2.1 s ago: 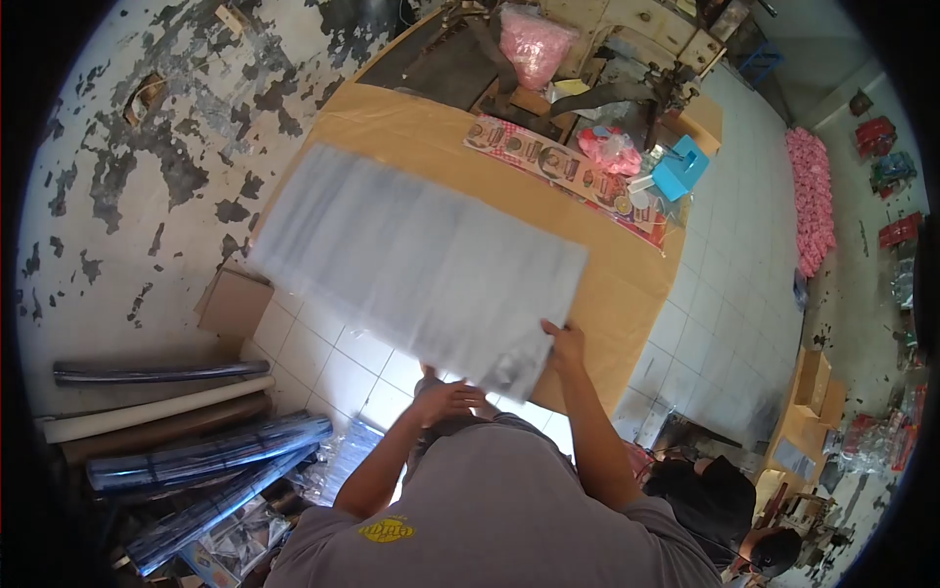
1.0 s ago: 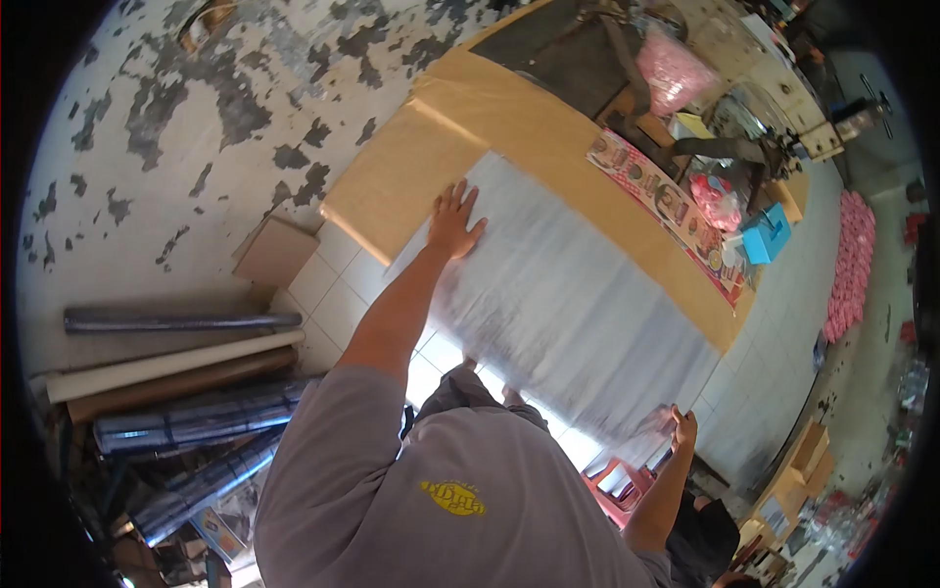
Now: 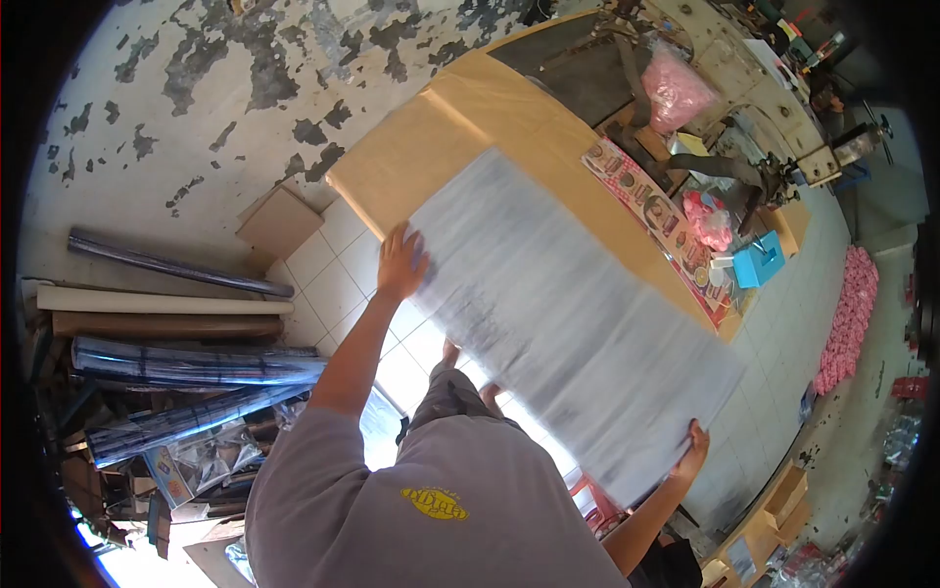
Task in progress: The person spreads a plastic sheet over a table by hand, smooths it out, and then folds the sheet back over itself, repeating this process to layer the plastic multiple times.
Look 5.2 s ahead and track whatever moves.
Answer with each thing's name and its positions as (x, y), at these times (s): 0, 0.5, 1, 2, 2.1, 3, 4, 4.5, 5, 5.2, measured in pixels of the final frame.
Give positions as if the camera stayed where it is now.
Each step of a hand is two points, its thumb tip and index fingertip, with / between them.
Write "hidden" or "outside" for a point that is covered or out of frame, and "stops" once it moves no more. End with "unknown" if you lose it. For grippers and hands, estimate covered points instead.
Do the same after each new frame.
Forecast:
translucent folded plastic sheet: (566, 320) (642, 397) (711, 464) (431, 202) (421, 197) (485, 247) (542, 298) (538, 299) (574, 328) (638, 384)
left hand: (426, 260)/(417, 229) (476, 362)/(475, 321) (534, 415)/(546, 378) (521, 365)/(521, 368) (519, 367)/(522, 366) (537, 389)/(530, 396) (471, 209)/(461, 177) (456, 220)/(446, 186) (417, 298)/(418, 246) (460, 337)/(463, 289)
right hand: (696, 426)/(696, 417) (789, 478)/(786, 461) unknown

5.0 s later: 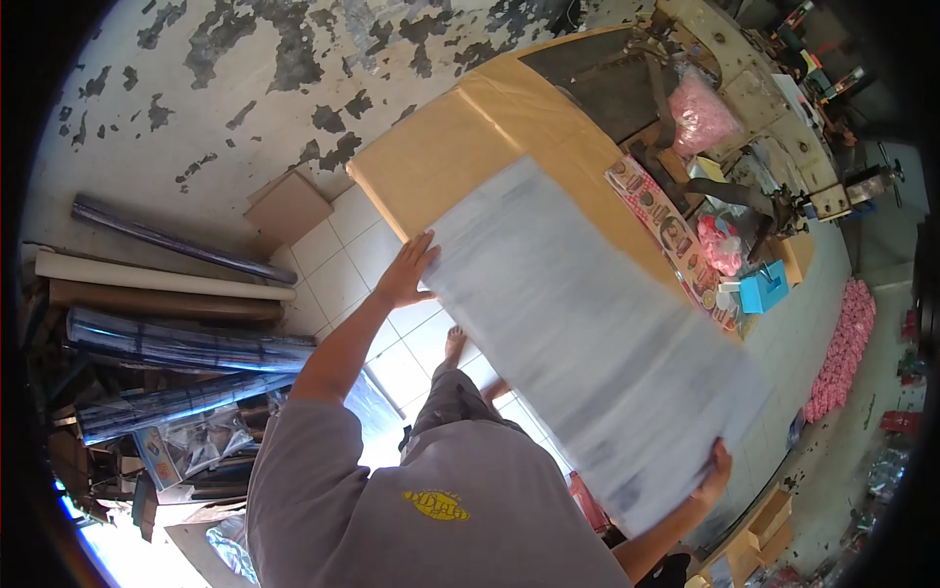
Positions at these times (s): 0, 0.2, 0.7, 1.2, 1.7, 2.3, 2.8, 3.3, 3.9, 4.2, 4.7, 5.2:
translucent folded plastic sheet: (590, 341) (650, 400) (730, 463) (514, 211) (478, 197) (485, 214) (527, 242) (575, 316) (584, 333) (568, 329) (565, 327) (589, 339)
left hand: (434, 298)/(440, 247) (475, 341)/(483, 293) (547, 422)/(563, 397) (544, 379)/(538, 369) (544, 379)/(538, 364) (544, 375)/(535, 367) (548, 391)/(544, 388) (503, 327)/(499, 322) (511, 238)/(503, 203) (501, 212)/(491, 206) (498, 217)/(492, 199) (468, 312)/(465, 262)
right hand: (719, 446)/(717, 438) (793, 496)/(788, 468) unknown

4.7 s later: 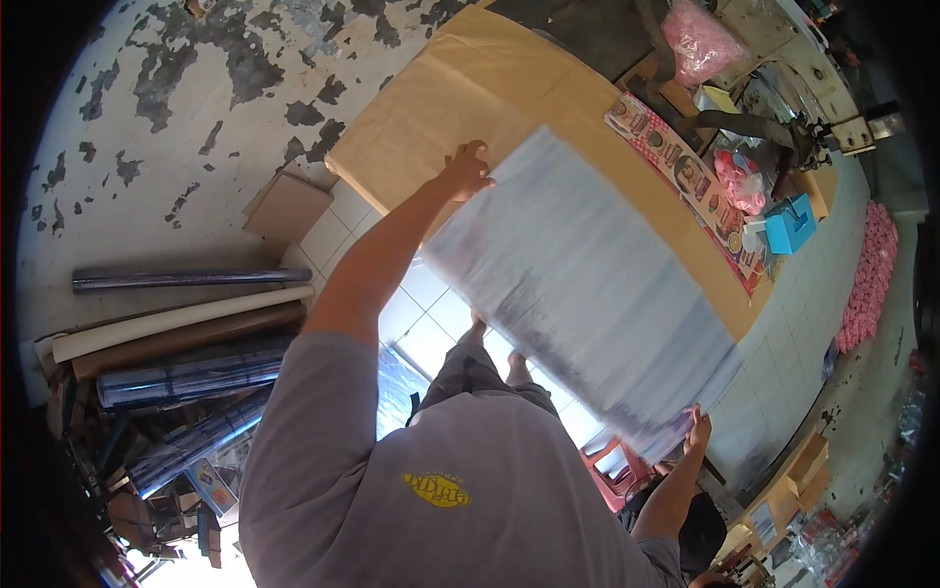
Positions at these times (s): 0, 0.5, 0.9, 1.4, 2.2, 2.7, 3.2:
translucent folded plastic sheet: (585, 291) (610, 307) (697, 390) (665, 211) (401, 144) (459, 195) (500, 208)
left hand: (493, 186)/(484, 167) (477, 297)/(463, 244) (509, 356)/(508, 297) (553, 374)/(551, 341) (531, 328)/(535, 324) (534, 330)/(534, 327) (563, 354)/(564, 360)
right hand: (698, 404)/(693, 410) (723, 417)/(725, 414) (829, 494)/(843, 473) unknown

